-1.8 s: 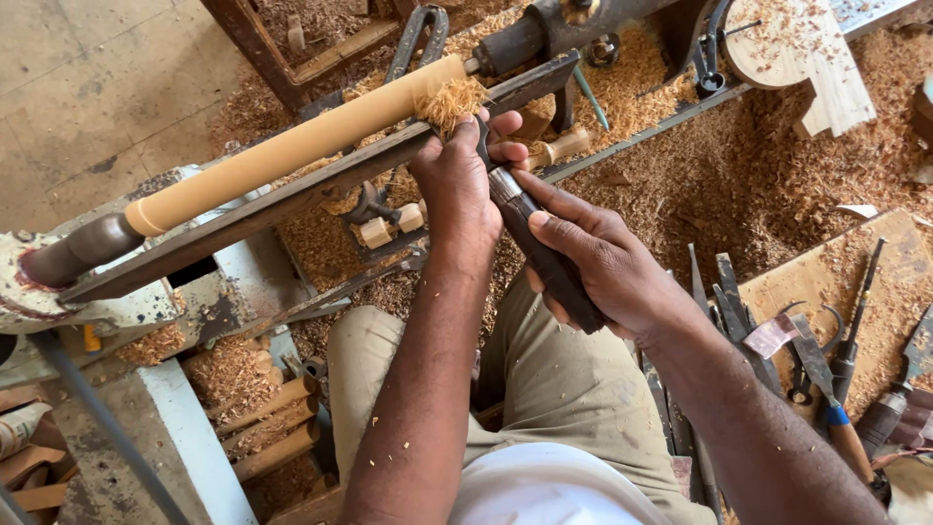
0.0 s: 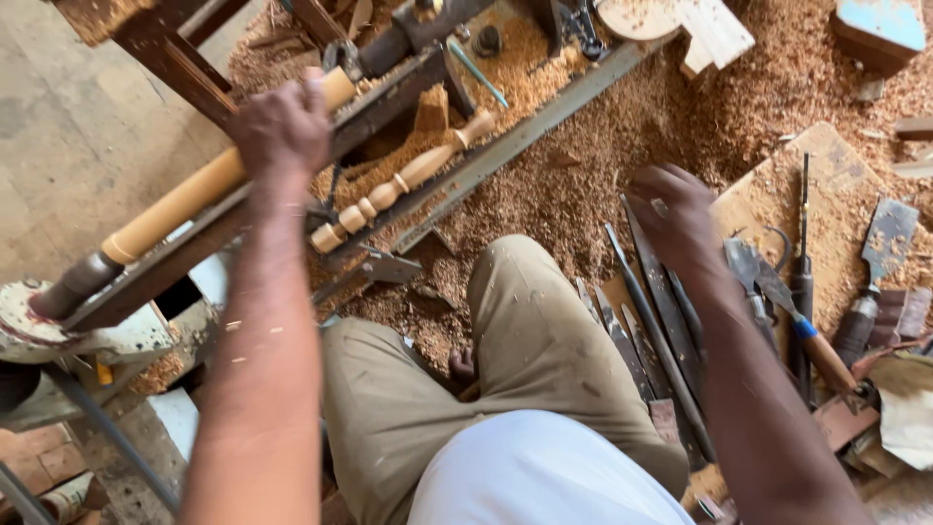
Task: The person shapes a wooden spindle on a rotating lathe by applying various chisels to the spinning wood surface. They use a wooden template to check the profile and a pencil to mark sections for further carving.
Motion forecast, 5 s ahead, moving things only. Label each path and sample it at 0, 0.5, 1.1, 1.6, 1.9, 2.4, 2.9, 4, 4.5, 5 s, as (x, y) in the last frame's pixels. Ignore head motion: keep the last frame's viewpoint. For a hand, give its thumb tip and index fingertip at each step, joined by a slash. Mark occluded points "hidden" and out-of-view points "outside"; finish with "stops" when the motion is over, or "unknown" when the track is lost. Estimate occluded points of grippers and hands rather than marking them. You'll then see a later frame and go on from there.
shaped wooden template: (678, 20) (678, 20) (673, 10) outside outside (803, 75) (327, 177) (289, 207) stops
teal pencil: (478, 73) (491, 63) (697, 8) outside outside (800, 144) (306, 207) (515, 79) (414, 78) (399, 80)
left hand: (305, 72)/(297, 127) (353, 74)/(331, 113) (357, 69)/(332, 109) (347, 65)/(322, 105) (343, 90)/(318, 125) (419, 123)/(409, 108) (274, 207)/(289, 205) (242, 212)/(237, 207) stops
right hand: (631, 199)/(631, 181) (493, 83)/(507, 77) (688, 43)/(684, 17) (702, 2)/outside outside (706, 177)/(693, 129) (417, 196)/(361, 197) (567, 61)/(534, 47) (411, 80)/(398, 76) (405, 82)/(394, 74)

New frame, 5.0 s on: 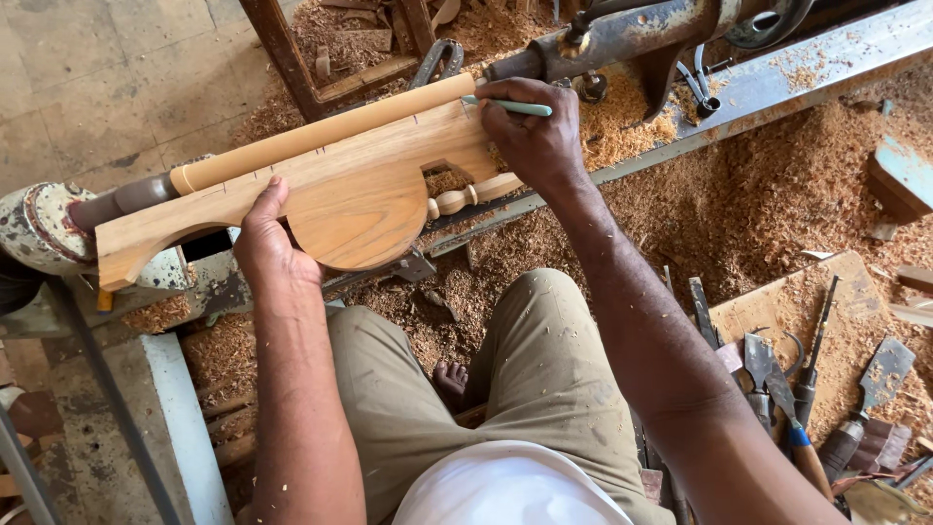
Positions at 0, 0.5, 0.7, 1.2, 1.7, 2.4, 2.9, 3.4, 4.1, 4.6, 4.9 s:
shaped wooden template: (321, 187) (324, 187) (323, 190) (324, 197) (332, 194) (338, 196) (341, 198) (342, 195) (321, 197) stops
teal pencil: (509, 105) (509, 97) (474, 93) (443, 104) (420, 93) (358, 132) (358, 135) (356, 133) (300, 155) (296, 155) (289, 159)
left hand: (278, 180)/(270, 174) (283, 181)/(274, 181) (280, 185)/(271, 181) (278, 187)/(268, 185) (284, 181)/(283, 183) (294, 183)/(295, 188) (299, 185)/(302, 187) (300, 183)/(301, 185) (298, 179)/(300, 175) stops
right hand: (490, 103)/(481, 92) (492, 89)/(476, 83) (455, 97)/(446, 92) (426, 105)/(420, 103) (401, 97)/(383, 91) (342, 140)/(335, 133) (341, 144)/(334, 136) (339, 144)/(331, 136) (284, 164)/(277, 155) (276, 166)/(269, 157) (272, 170)/(265, 161)

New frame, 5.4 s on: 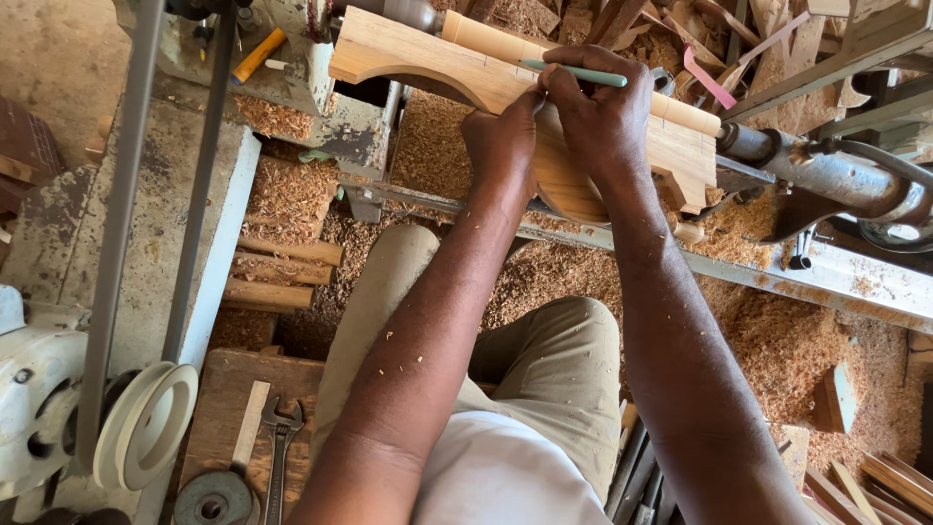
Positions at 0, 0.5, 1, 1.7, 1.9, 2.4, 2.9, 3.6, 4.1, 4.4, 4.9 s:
shaped wooden template: (541, 125) (547, 131) (556, 135) (801, 247) (931, 357) (909, 319) hidden hidden hidden hidden (920, 281)
teal pencil: (574, 73) (551, 57) (562, 57) outside outside (915, 295) (872, 245) hidden hidden hidden (769, 191)
long pointed file-like chisel: hidden hidden hidden hidden (742, 466) (742, 466) (742, 466) (742, 466) (742, 466) (707, 435) outside
left hand: (541, 89)/(531, 86) (545, 88)/(538, 78) (551, 93)/(544, 85) (819, 208)/(785, 177) (849, 296)/(823, 252) (394, 276)/(363, 256) (438, 289)/(410, 251) (444, 275)/(407, 210) (465, 265)/(466, 232) (488, 314)/(475, 281) (584, 439)/(588, 392)
right hand: (555, 72)/(549, 56) (540, 55)/(532, 41) (546, 51)/(539, 39) (828, 382)/(805, 359) (919, 472)/(914, 443) (911, 346)/(901, 334) (759, 222)/(760, 221) (743, 434)/(738, 437) (646, 438)/(648, 432) (678, 398)/(683, 397) (724, 433)/(728, 429)

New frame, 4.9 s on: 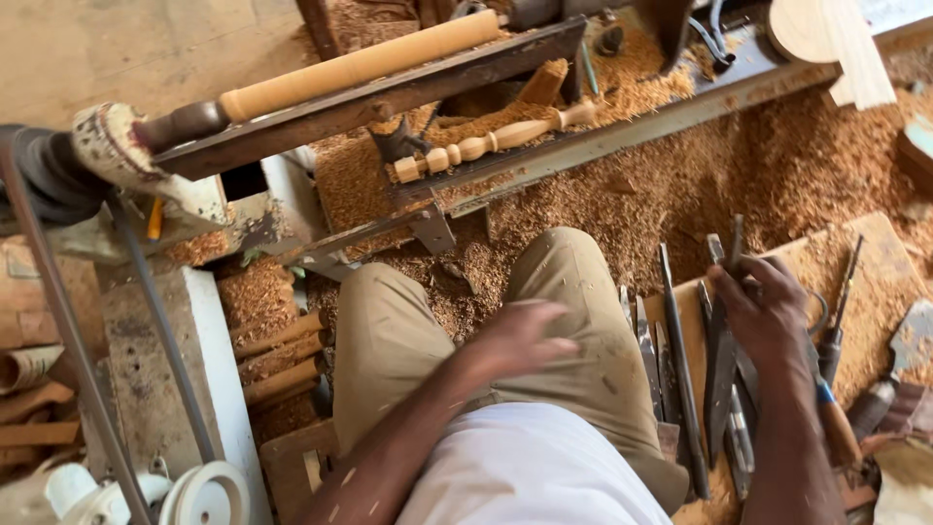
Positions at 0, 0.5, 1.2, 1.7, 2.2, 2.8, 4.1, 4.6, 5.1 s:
long pointed file-like chisel: (720, 350) (668, 258) (547, 188) (538, 176) (542, 175) (542, 167) (300, 296) (274, 292) (260, 290)
left hand: (573, 352)/(566, 310) (644, 180)/(641, 195) (470, 63)/(488, 58) (471, 60)/(489, 59) (474, 62)/(487, 63) (472, 63)/(481, 61) (284, 109)/(301, 106) (295, 103)/(309, 108) (297, 101)/(310, 106)
right hand: (714, 272)/(722, 266) (646, 255)/(646, 172) (555, 229)/(556, 180) (553, 228)/(554, 179) (558, 225)/(557, 179) (561, 224)/(560, 176) (321, 304)/(339, 236) (298, 304)/(330, 242) (292, 302)/(327, 239)

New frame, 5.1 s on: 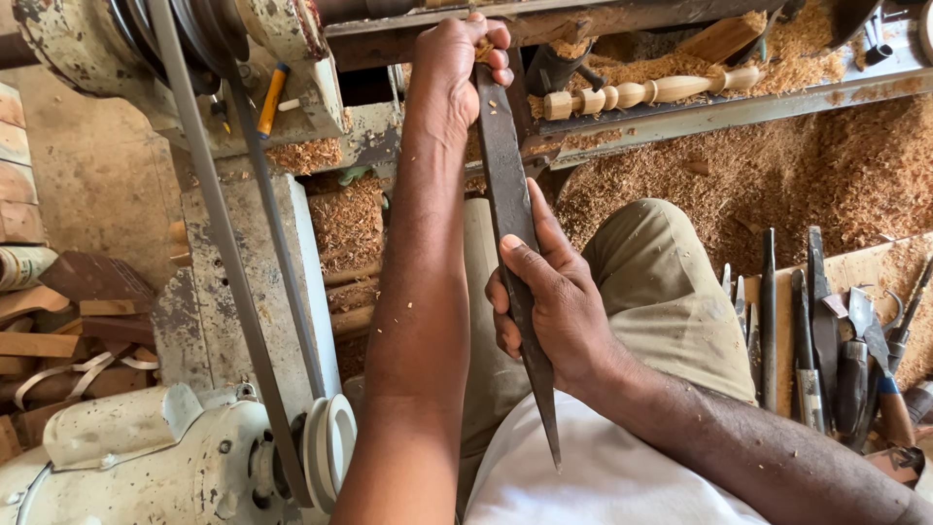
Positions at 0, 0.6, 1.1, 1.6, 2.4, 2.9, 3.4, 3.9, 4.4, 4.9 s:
long pointed file-like chisel: (512, 226) (516, 227) (518, 224) (519, 223) (528, 211) (597, 223) (839, 358) (766, 344) (762, 331) (762, 331)
flat square-ended steel chisel: (741, 314) (741, 314) (741, 314) (741, 314) (741, 314) (741, 314) (741, 314) (741, 314) (741, 314) (688, 377)
left hand: (478, 16)/(492, 25) (483, 21)/(491, 19) (492, 20)/(498, 22) (500, 14)/(504, 14) (493, 13)/(499, 7) (515, 29)/(524, 48) (525, 217)/(524, 215) (535, 238)/(531, 238) (514, 260)/(513, 259) (510, 284)/(512, 281)
right hand: (510, 245)/(530, 182) (511, 246)/(529, 181) (505, 243)/(522, 180) (504, 238)/(523, 178) (518, 228)/(535, 165) (632, 262)/(620, 249) (850, 383)/(825, 407) (771, 387)/(774, 410) (764, 362)/(758, 360) (685, 298)/(691, 305)

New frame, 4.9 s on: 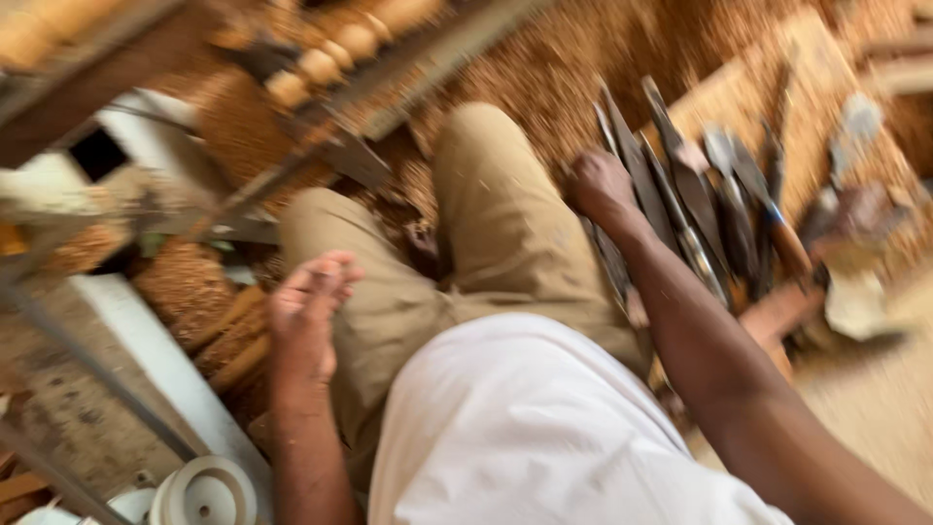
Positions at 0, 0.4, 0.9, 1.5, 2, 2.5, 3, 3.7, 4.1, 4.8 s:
flat square-ended steel chisel: (605, 248) (508, 327) (147, 343) (200, 204) (176, 205) (168, 193) (143, 217) (160, 185) (151, 188) (141, 170)
left hand: (333, 264)/(344, 256) (415, 252)/(405, 230) (447, 100)/(462, 87) (110, 49)/(156, 28) (125, 34)/(154, 32) (125, 38)/(155, 36) (125, 25)/(149, 30) (115, 36)/(128, 31) (127, 29)/(143, 24) (127, 19)/(146, 17)
right hand: (566, 175)/(578, 178) (602, 169)/(604, 166) (422, 129)/(396, 35) (261, 210)/(249, 130) (221, 210)/(223, 132) (231, 194)/(232, 119) (200, 222)/(208, 140) (224, 193)/(220, 119) (222, 194)/(225, 121) (241, 176)/(242, 103)

